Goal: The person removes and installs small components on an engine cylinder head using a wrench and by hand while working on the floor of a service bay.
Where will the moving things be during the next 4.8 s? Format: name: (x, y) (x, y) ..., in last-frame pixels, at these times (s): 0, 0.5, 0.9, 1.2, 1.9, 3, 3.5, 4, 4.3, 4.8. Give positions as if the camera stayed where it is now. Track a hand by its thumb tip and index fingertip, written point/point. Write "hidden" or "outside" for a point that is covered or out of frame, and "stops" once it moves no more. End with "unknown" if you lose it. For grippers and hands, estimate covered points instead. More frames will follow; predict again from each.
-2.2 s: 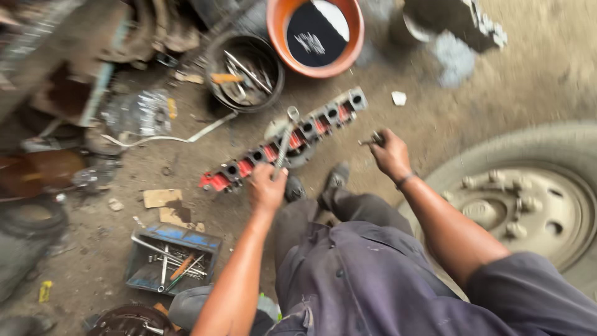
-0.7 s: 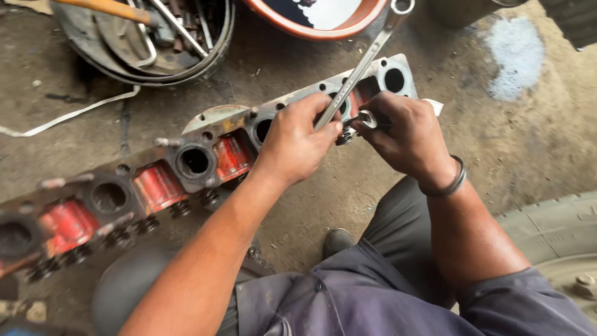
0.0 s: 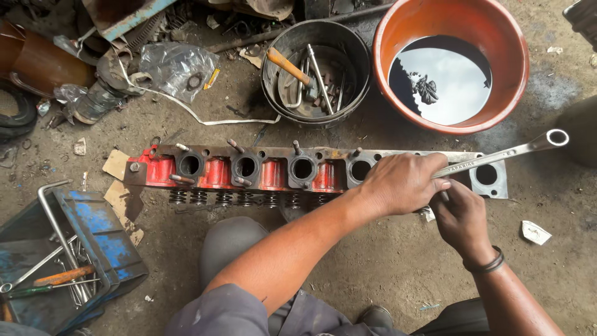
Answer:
long double-ended ring wrench: (466, 165) (460, 171) (447, 153) (449, 161) (444, 158) (444, 157) (441, 159) stops
left hand: (448, 183)/(439, 170) (442, 189)/(437, 170) (434, 176)/(428, 165) (435, 179)/(425, 170) (438, 176)/(430, 166) stops
right hand: (433, 192)/(434, 188) (426, 187)/(435, 187) (415, 180)/(424, 173) (416, 184)/(419, 173) (415, 183)/(421, 170) (414, 181)/(421, 173) (416, 186)/(422, 174) (415, 181)/(427, 177) stops

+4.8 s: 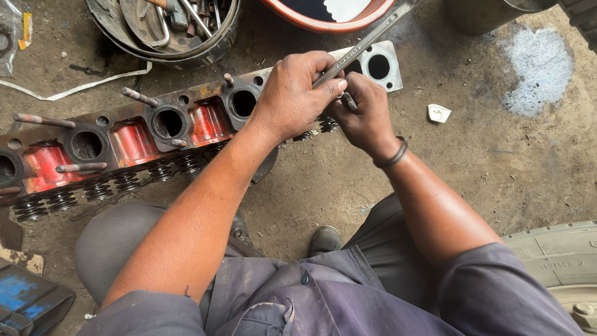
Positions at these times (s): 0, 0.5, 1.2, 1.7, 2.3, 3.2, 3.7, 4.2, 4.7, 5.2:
long double-ended ring wrench: (340, 65) (343, 68) (343, 68) (341, 64) (338, 61) (339, 61) (333, 53) (306, 87) (287, 81) (275, 66)
silver open-ended wrench: (350, 103) (346, 106) (350, 107) (349, 107) (349, 106) (350, 105) (363, 101) (388, 105) (421, 84) (389, 77)
left hand: (344, 83)/(337, 80) (340, 90)/(335, 82) (343, 86)/(336, 80) (340, 84)/(334, 80) (338, 79)/(332, 79) (339, 78)/(332, 79) (332, 67)/(341, 68) (309, 114)/(313, 113) (281, 96)/(277, 98) (276, 69)/(273, 73)
right hand: (324, 103)/(337, 94) (327, 107)/(324, 83) (329, 105)/(338, 95) (327, 108)/(336, 95) (326, 104)/(342, 99) (327, 99)/(333, 95) (350, 106)/(342, 82) (406, 68)/(386, 72) (486, 66)/(443, 71) (433, 53)/(406, 66)

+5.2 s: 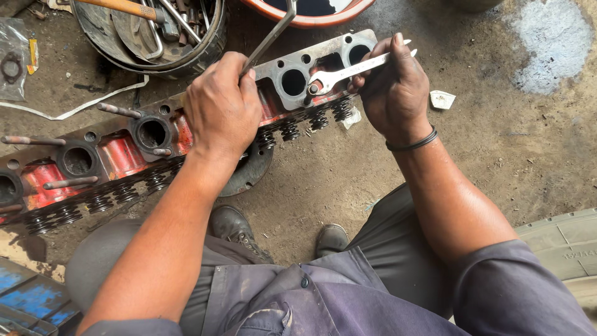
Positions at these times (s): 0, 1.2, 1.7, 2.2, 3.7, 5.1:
long double-ended ring wrench: (247, 67) (255, 70) (249, 72) (184, 49) (193, 58) (234, 60)
silver open-ended wrench: (362, 67) (364, 106) (333, 136) (290, 146) (379, 72) (344, 103)
small steel nut: (313, 90) (314, 91) (309, 90) (303, 101) (303, 87) (300, 83)
left hand: (248, 70)/(246, 74) (262, 77)/(262, 81) (260, 74)/(262, 79) (191, 49)/(197, 56) (204, 62)/(202, 64) (248, 60)/(243, 74)
right hand: (403, 38)/(378, 54) (363, 104)/(343, 93) (313, 149)/(316, 119) (255, 147)/(256, 135) (409, 49)/(392, 62) (361, 104)/(345, 115)

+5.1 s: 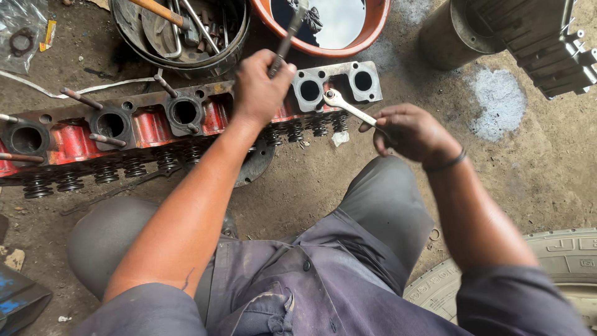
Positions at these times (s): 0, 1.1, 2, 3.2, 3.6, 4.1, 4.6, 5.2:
long double-ended ring wrench: (277, 63) (298, 68) (288, 69) (295, 70) (298, 73) (285, 70) (285, 66) (288, 70)
silver open-ended wrench: (368, 119) (313, 130) (361, 127) (338, 131) (316, 131) (338, 138) (350, 127) (351, 130)
left hand: (289, 66)/(281, 78) (311, 76)/(298, 86) (300, 70)/(288, 89) (307, 69)/(296, 88) (310, 71)/(298, 88) (295, 68)/(287, 89) stops
right hand: (383, 121)/(367, 129) (306, 117)/(289, 128) (353, 132)/(346, 137) (332, 121)/(329, 136) (317, 113)/(298, 127) (328, 134)/(325, 151) (338, 117)/(342, 138) (345, 117)/(360, 138)

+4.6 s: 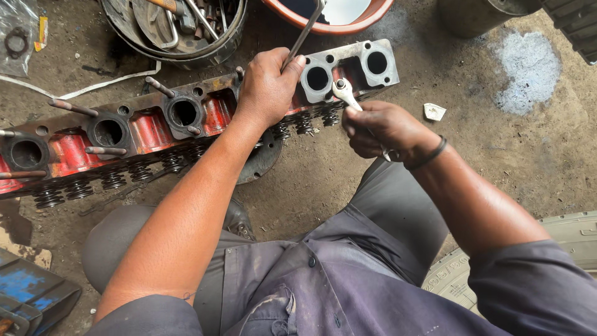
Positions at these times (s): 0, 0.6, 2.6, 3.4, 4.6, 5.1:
silver open-ended wrench: (364, 119) (365, 122) (389, 142) (380, 144) (374, 150) (372, 148)
small steel nut: (340, 85) (342, 87) (373, 106) (364, 108) (356, 111) (357, 107)
left hand: (302, 55)/(296, 78) (307, 56)/(292, 81) (325, 59)/(324, 65) outside (28, 115)/(28, 121) unknown
right hand: (350, 110)/(355, 131) (358, 109)/(375, 130) (381, 131)/(396, 149) (376, 132)/(386, 153) (374, 136)/(381, 162) (372, 133)/(375, 159)

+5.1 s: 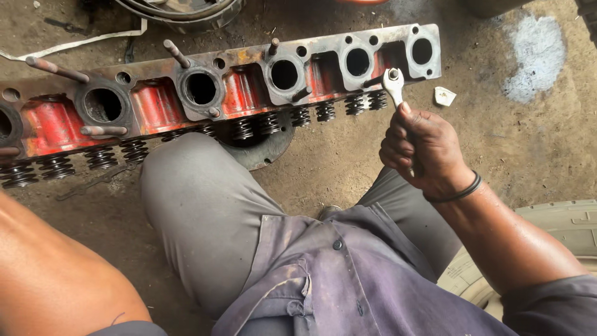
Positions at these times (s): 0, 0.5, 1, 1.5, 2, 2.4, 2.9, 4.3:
long double-ended ring wrench: hidden hidden hidden (340, 90) (325, 103) (327, 113) (337, 114) (344, 158)
silver open-ended wrench: (404, 121) (405, 119) (377, 141) (381, 126) (356, 127) (351, 122) (353, 124) (368, 125)
small steel nut: (393, 75) (419, 68) (373, 79) stops
right hand: (406, 104)/(406, 132) (414, 102)/(400, 131) (381, 131)/(368, 149) (384, 122)/(372, 115) (363, 111)/(348, 112) (359, 108)/(349, 110) (359, 110)/(348, 114) (361, 188)/(360, 203)

